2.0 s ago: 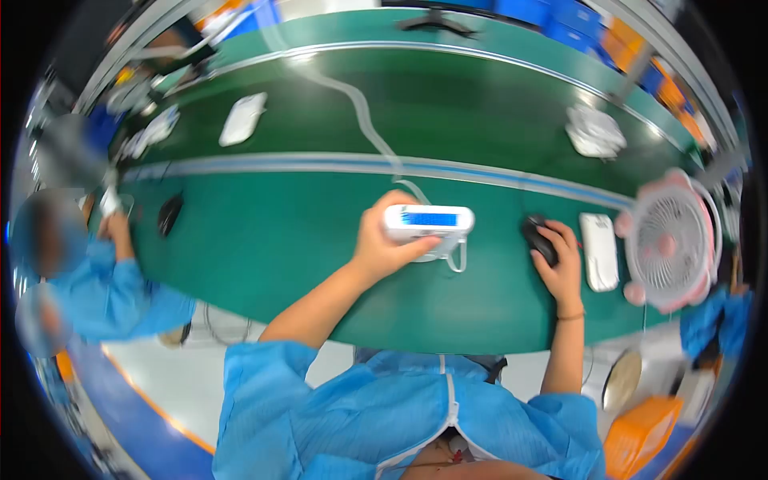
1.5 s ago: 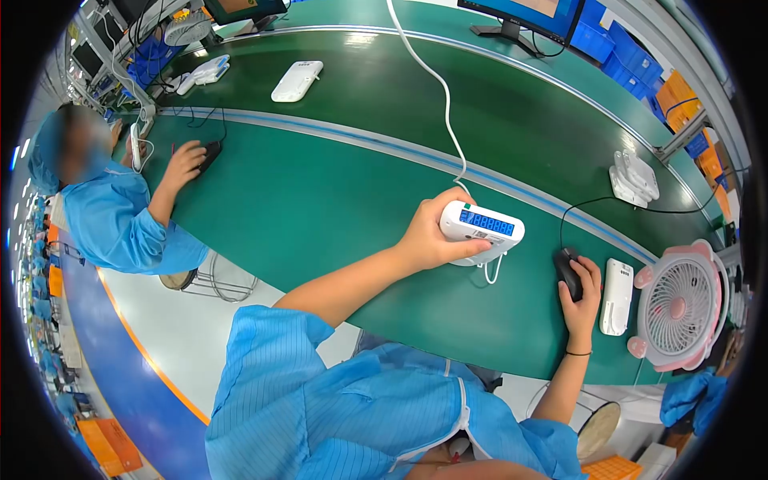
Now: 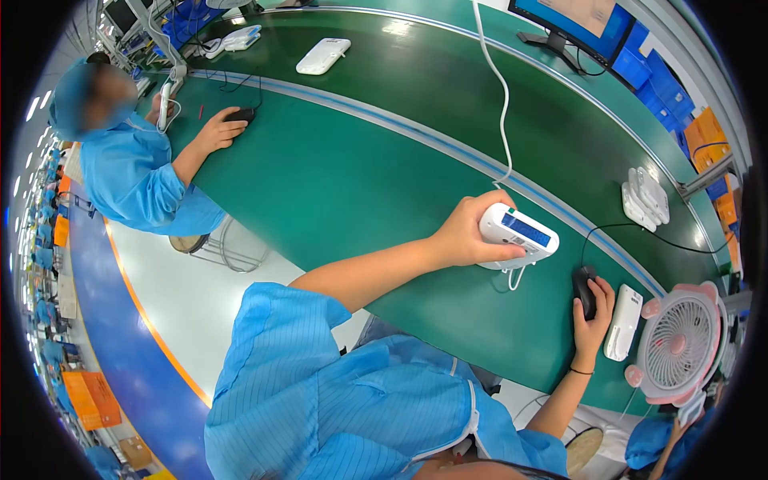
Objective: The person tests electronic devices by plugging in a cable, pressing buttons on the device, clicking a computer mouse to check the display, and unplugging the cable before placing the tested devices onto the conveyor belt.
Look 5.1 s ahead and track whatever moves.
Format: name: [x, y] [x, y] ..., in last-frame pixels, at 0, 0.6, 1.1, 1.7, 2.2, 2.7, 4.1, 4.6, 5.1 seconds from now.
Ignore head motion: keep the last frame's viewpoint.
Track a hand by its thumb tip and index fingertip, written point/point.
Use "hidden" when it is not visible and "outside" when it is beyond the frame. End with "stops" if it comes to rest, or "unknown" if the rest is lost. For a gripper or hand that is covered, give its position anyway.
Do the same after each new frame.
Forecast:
white handheld electronic device: [518, 235] [519, 237] [497, 241] [469, 243] [436, 212] [439, 218] [477, 231] [483, 213] [486, 221]
white cable: [503, 122] [501, 124] [500, 124] [523, 114] [516, 94] [506, 86] [535, 118] [550, 118] [579, 149]
left hand: [518, 257]/[511, 223] [516, 259]/[511, 224] [517, 260]/[514, 225] [499, 192]/[517, 207] [496, 189]/[534, 219] [488, 180]/[522, 202] [501, 199]/[514, 200] [496, 187]/[512, 193] [504, 193]/[521, 200]
right hand: [579, 303]/[590, 284] [579, 300]/[590, 282] [579, 302]/[592, 283] [581, 304]/[594, 286] [583, 308]/[596, 290] [583, 309]/[597, 292] [581, 315]/[598, 293] [548, 262]/[549, 249] [550, 274]/[545, 280]

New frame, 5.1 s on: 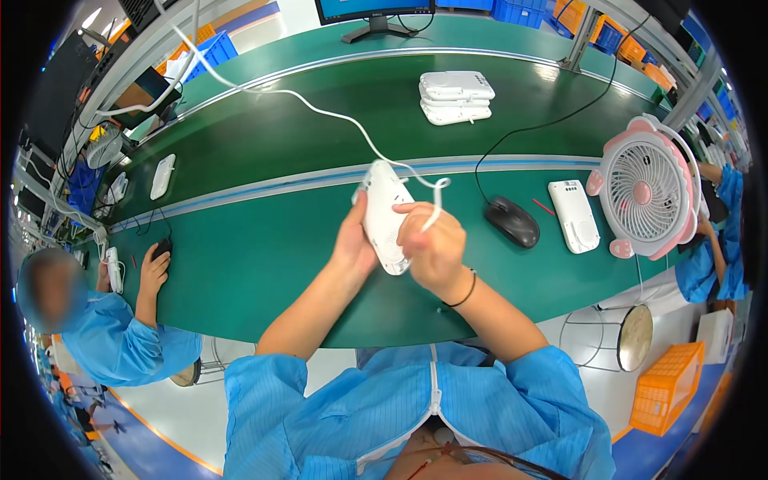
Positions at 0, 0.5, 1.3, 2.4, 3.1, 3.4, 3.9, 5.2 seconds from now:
white handheld electronic device: [386, 217] [321, 138] [236, 155] stops
white handheld electronic device: [457, 85] [457, 85] [434, 103] [336, 253] [332, 256] [332, 255] [342, 260] [335, 240]
white cable: [354, 121] [336, 153] [362, 141] [358, 79] [326, 95] [325, 92] [323, 93] [330, 101]
left hand: [360, 191]/[384, 185] [318, 115]/[300, 104] [442, 122]/[415, 93] [390, 203]/[400, 187] [388, 202]/[397, 185] [388, 202]/[396, 184] [393, 204]/[398, 184] [396, 209]/[397, 186]
right hand: [398, 235]/[407, 241] [417, 230]/[420, 231] [428, 215]/[420, 214] [438, 214]/[436, 208] [440, 215]/[442, 212] [439, 213]/[444, 213] [436, 214]/[444, 215] [436, 214]/[436, 211]

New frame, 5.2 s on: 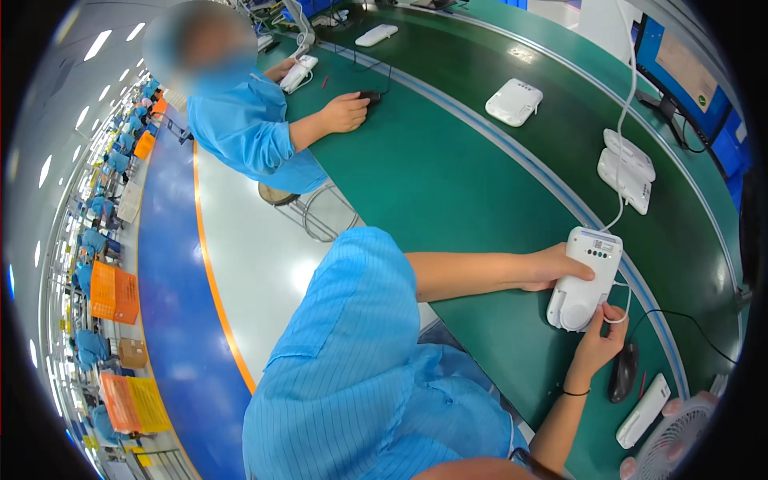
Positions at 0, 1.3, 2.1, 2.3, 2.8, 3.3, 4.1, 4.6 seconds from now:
white handheld electronic device: [584, 280] [584, 276] [577, 286] [577, 286] [575, 286] [576, 288] [571, 296] [569, 299]
white cable: [619, 138] [629, 128] [649, 180] [648, 180] [646, 177] [645, 179] [643, 197] [646, 194]
right hand: [600, 310]/[603, 307] [601, 305]/[601, 301] [618, 380]/[635, 366] [620, 377]/[636, 364] stops

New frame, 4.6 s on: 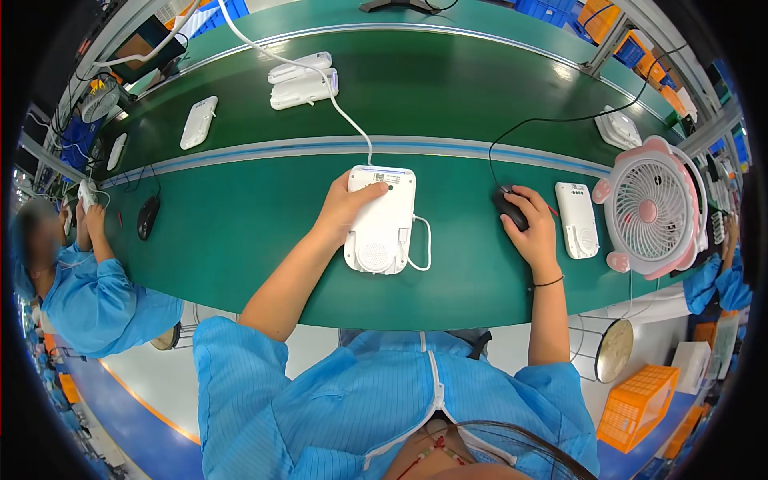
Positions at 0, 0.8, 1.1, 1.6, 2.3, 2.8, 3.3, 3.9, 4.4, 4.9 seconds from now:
white handheld electronic device: [379, 220] [384, 218] [398, 231] [386, 246] [387, 238] [387, 238] [387, 238] [393, 238] [396, 212] [393, 213]
white handheld electronic device: [300, 67] [300, 67] [300, 67] [300, 67] [278, 65] [273, 74] [92, 211] stops
white cable: [328, 86] [318, 93] [339, 92] [319, 110] [318, 110] [318, 110] [318, 110] [357, 152] [327, 85] [327, 77]
left hand: [385, 186]/[381, 178] [382, 183]/[371, 178] [398, 199]/[368, 196] [370, 227]/[351, 229] [300, 75]/[271, 62] [296, 80]/[273, 71] [320, 129]/[290, 115] [384, 244]/[372, 193] [390, 187]/[386, 168] [384, 179]/[386, 167]
right hand: [507, 219]/[510, 198] [510, 214]/[516, 190] [615, 374]/[635, 358] [660, 308]/[652, 317] [578, 217]/[583, 226] [594, 253]/[595, 253] [618, 408]/[615, 382] outside/[511, 479] outside outside

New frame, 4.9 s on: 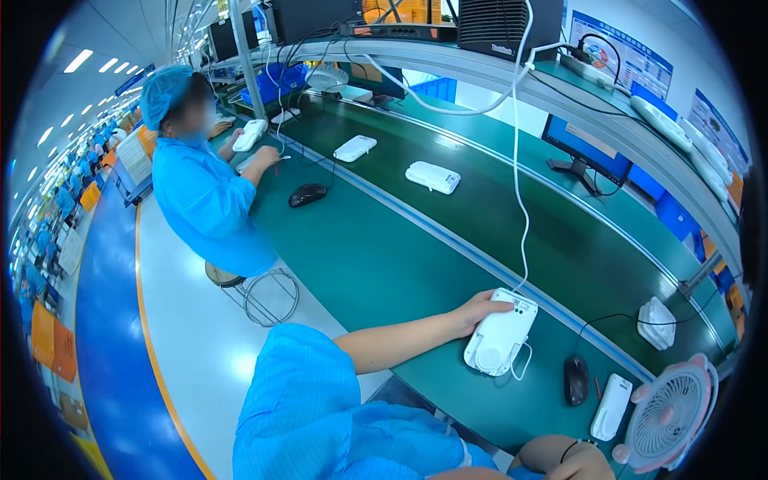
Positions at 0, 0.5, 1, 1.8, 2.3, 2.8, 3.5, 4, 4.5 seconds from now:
white handheld electronic device: [500, 332] [500, 330] [501, 329] [522, 325] [517, 323] [478, 296] [484, 314] [489, 318] [491, 320]
white cable: [526, 218] [524, 218] [523, 215] [536, 244] [538, 248] [533, 247] [528, 230] [537, 228] [544, 234]
left hand: [512, 306]/[515, 299] [511, 304]/[516, 298] [512, 303]/[516, 297] [517, 336]/[521, 316] [512, 333]/[514, 312] [489, 275]/[510, 291] [493, 280]/[505, 289] [496, 285]/[505, 291] [500, 289]/[509, 294]

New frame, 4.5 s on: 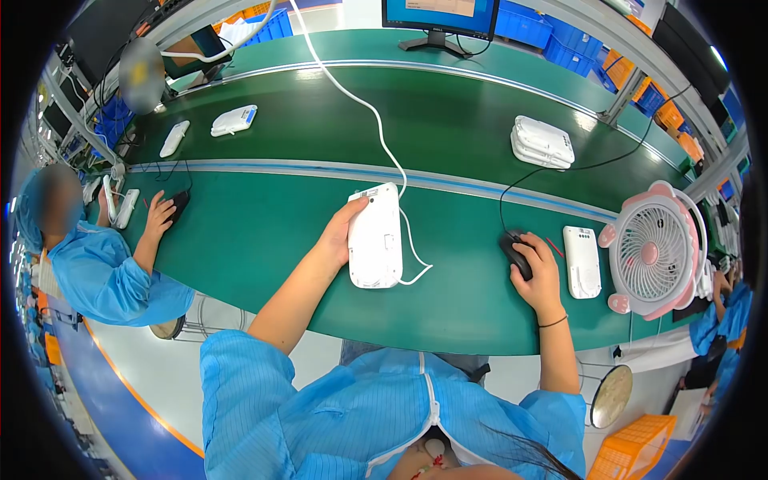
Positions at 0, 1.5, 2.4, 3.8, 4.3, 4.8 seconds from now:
white handheld electronic device: [374, 236] [431, 253] [367, 125] [343, 123] stops
white handheld electronic device: [545, 137] [545, 137] [545, 137] [441, 171] [433, 219] [419, 214]
white cable: [377, 115] [401, 137] [385, 171] [437, 151] [455, 162] [414, 147]
left hand: [366, 198]/[383, 198] [403, 214]/[424, 211] [387, 105]/[370, 95] [375, 134]/[415, 167] [425, 212]/[423, 200] [418, 208]/[419, 201]
right hand: [517, 268]/[518, 248] [458, 266]/[456, 272] [451, 234]/[446, 249] [480, 211]/[465, 210] [476, 228]/[478, 220] [461, 235]/[467, 235]

